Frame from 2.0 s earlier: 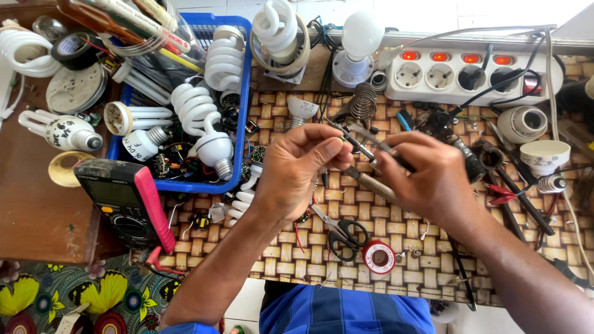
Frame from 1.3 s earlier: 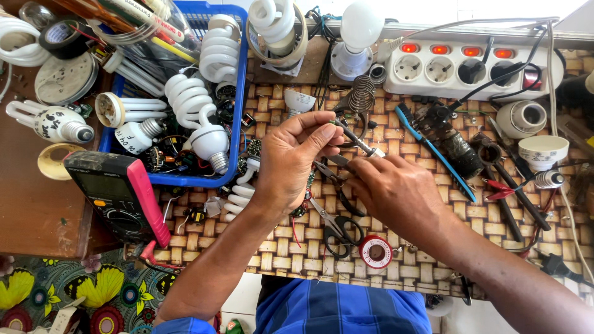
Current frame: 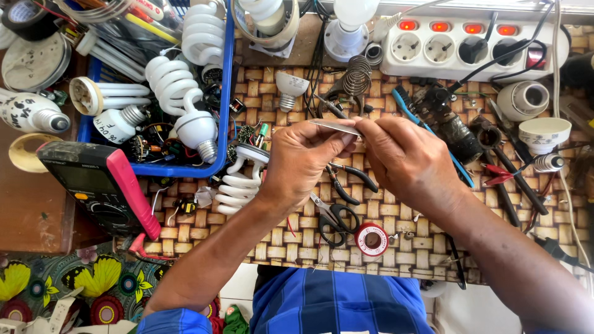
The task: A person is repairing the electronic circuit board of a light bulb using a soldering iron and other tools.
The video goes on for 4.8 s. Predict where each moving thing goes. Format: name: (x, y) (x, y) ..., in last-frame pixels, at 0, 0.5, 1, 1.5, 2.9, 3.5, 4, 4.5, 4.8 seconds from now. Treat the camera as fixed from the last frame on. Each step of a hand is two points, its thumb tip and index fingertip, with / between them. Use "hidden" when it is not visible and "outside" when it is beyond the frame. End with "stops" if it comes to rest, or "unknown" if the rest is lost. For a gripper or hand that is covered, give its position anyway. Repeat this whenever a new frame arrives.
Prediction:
small knife with wooden handle: (345, 129) (346, 127) (347, 128) (357, 127) (360, 138) (356, 143) (358, 142) (358, 137) (365, 132)
left hand: (354, 132)/(354, 121) (354, 131)/(353, 118) (358, 135)/(357, 123) (364, 132)/(363, 118) (367, 148)/(368, 138) (363, 152)/(367, 139) (363, 150)/(366, 136) (360, 144)/(364, 133) (359, 141)/(363, 132)
right hand: (370, 133)/(358, 122) (368, 135)/(358, 125) (369, 135)/(357, 122) (374, 134)/(363, 125) (381, 149)/(370, 134) (377, 153)/(367, 139) (380, 150)/(370, 135) (382, 144)/(370, 131) (386, 138)/(375, 124)

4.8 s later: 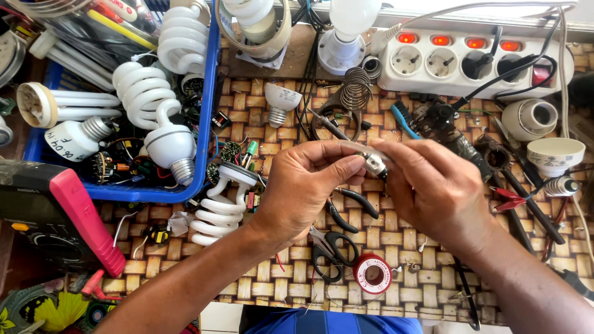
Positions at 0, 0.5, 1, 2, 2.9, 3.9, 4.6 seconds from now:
small knife with wooden handle: (368, 151) (362, 153) (375, 145) (357, 153) stops
left hand: (360, 161)/(364, 151) (359, 159)/(360, 144) (361, 167)/(365, 154) (359, 158)/(369, 146) (354, 158)/(360, 144) (353, 162)/(358, 156) (348, 156)/(353, 145)
right hand: (392, 159)/(379, 143) (386, 160)/(375, 146) (390, 151)/(377, 138) (382, 161)/(372, 143) (381, 164)/(370, 138) (369, 164)/(366, 134) (378, 168)/(367, 136)

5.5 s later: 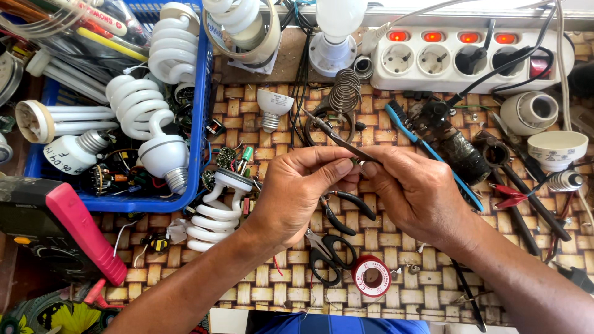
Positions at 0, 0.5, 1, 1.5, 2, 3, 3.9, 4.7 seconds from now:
small knife with wooden handle: (360, 154) (360, 155) (357, 154) (356, 152) (355, 153) (355, 157) (347, 153) (343, 150)
tiny wire-wound electronic component: (355, 161) (355, 164) (352, 159) (352, 157) (351, 159) (354, 164) hidden (344, 155)
right hand: (373, 170)/(360, 151) (370, 170)/(358, 149) (375, 170)/(362, 148) (375, 166)/(359, 144) (371, 171)/(361, 148) (370, 174)/(357, 149) (381, 169)/(358, 136) (364, 166)/(351, 144)

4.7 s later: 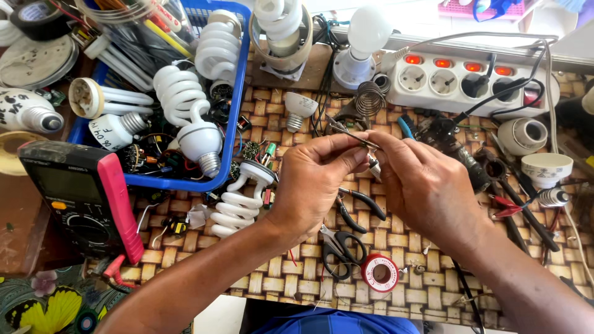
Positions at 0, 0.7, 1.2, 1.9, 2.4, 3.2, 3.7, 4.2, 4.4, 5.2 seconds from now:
small knife with wooden handle: (366, 141) (367, 137) (368, 138) (368, 135) (366, 151) (361, 145) (352, 150) (358, 144) (360, 150) (390, 140)
left hand: (366, 152)/(370, 138) (363, 158)/(363, 144) (365, 160)/(366, 147) (361, 159)/(361, 145) (362, 158)/(364, 148) (361, 157)/(363, 146) (357, 158)/(360, 148) (360, 158)/(363, 148) (363, 159)/(364, 150) (359, 153)/(361, 140)

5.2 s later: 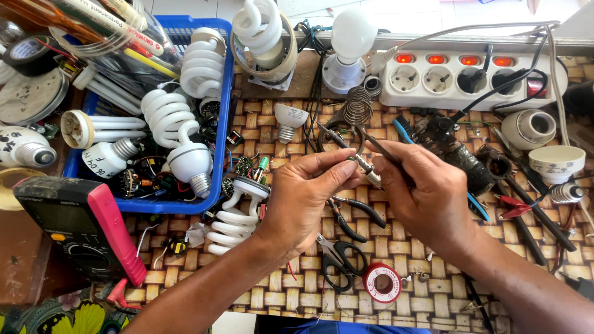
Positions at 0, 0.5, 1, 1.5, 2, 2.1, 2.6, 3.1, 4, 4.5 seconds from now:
small knife with wooden handle: (382, 151) (383, 155) (352, 167) (357, 163) (369, 154) (354, 163) (347, 160) (350, 159) (370, 148) (363, 145)
left hand: (352, 165)/(354, 151) (360, 172)/(363, 158) (356, 172)/(357, 157) (356, 171)/(356, 147) (359, 171)/(356, 154) (353, 168)/(351, 149) (354, 169)/(356, 161) (355, 172)/(355, 163) (358, 173)/(359, 159) (355, 171)/(355, 157)
right hand: (377, 161)/(375, 144) (370, 164)/(376, 156) (374, 172)/(360, 144) (378, 173)/(362, 147) (390, 167)/(374, 137) (379, 173)/(361, 144) (355, 181)/(363, 138) (388, 175)/(364, 141) (389, 162)/(372, 138) (381, 170)/(368, 144)

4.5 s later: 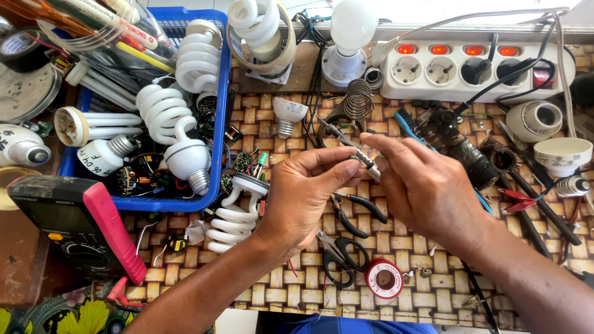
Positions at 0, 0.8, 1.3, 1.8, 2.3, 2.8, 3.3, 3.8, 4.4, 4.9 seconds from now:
small knife with wooden handle: (362, 137) (369, 153) (357, 156) (355, 156) (359, 157) (364, 149) (361, 153) (363, 153) (348, 167) (359, 182)
tiny wire-wound electronic component: (356, 158) (359, 160) (359, 163) (359, 163) (359, 161) (354, 158) (356, 158) (359, 160) (321, 166) (331, 196)
left hand: (355, 165)/(354, 150) (358, 168)/(355, 149) (360, 171)/(358, 155) (359, 175)/(354, 157) (357, 169)/(356, 154) (353, 165)/(353, 150) (352, 166)/(352, 154) (353, 166)/(358, 156) (318, 169)/(320, 162) (326, 196)/(322, 196)
right hand: (381, 163)/(367, 137) (376, 168)/(365, 142) (373, 175)/(359, 145) (380, 173)/(359, 146) (375, 175)/(359, 147) (375, 168)/(362, 142) (374, 172)/(360, 142) (376, 171)/(363, 141) (360, 195)/(353, 162) (334, 198)/(330, 190)

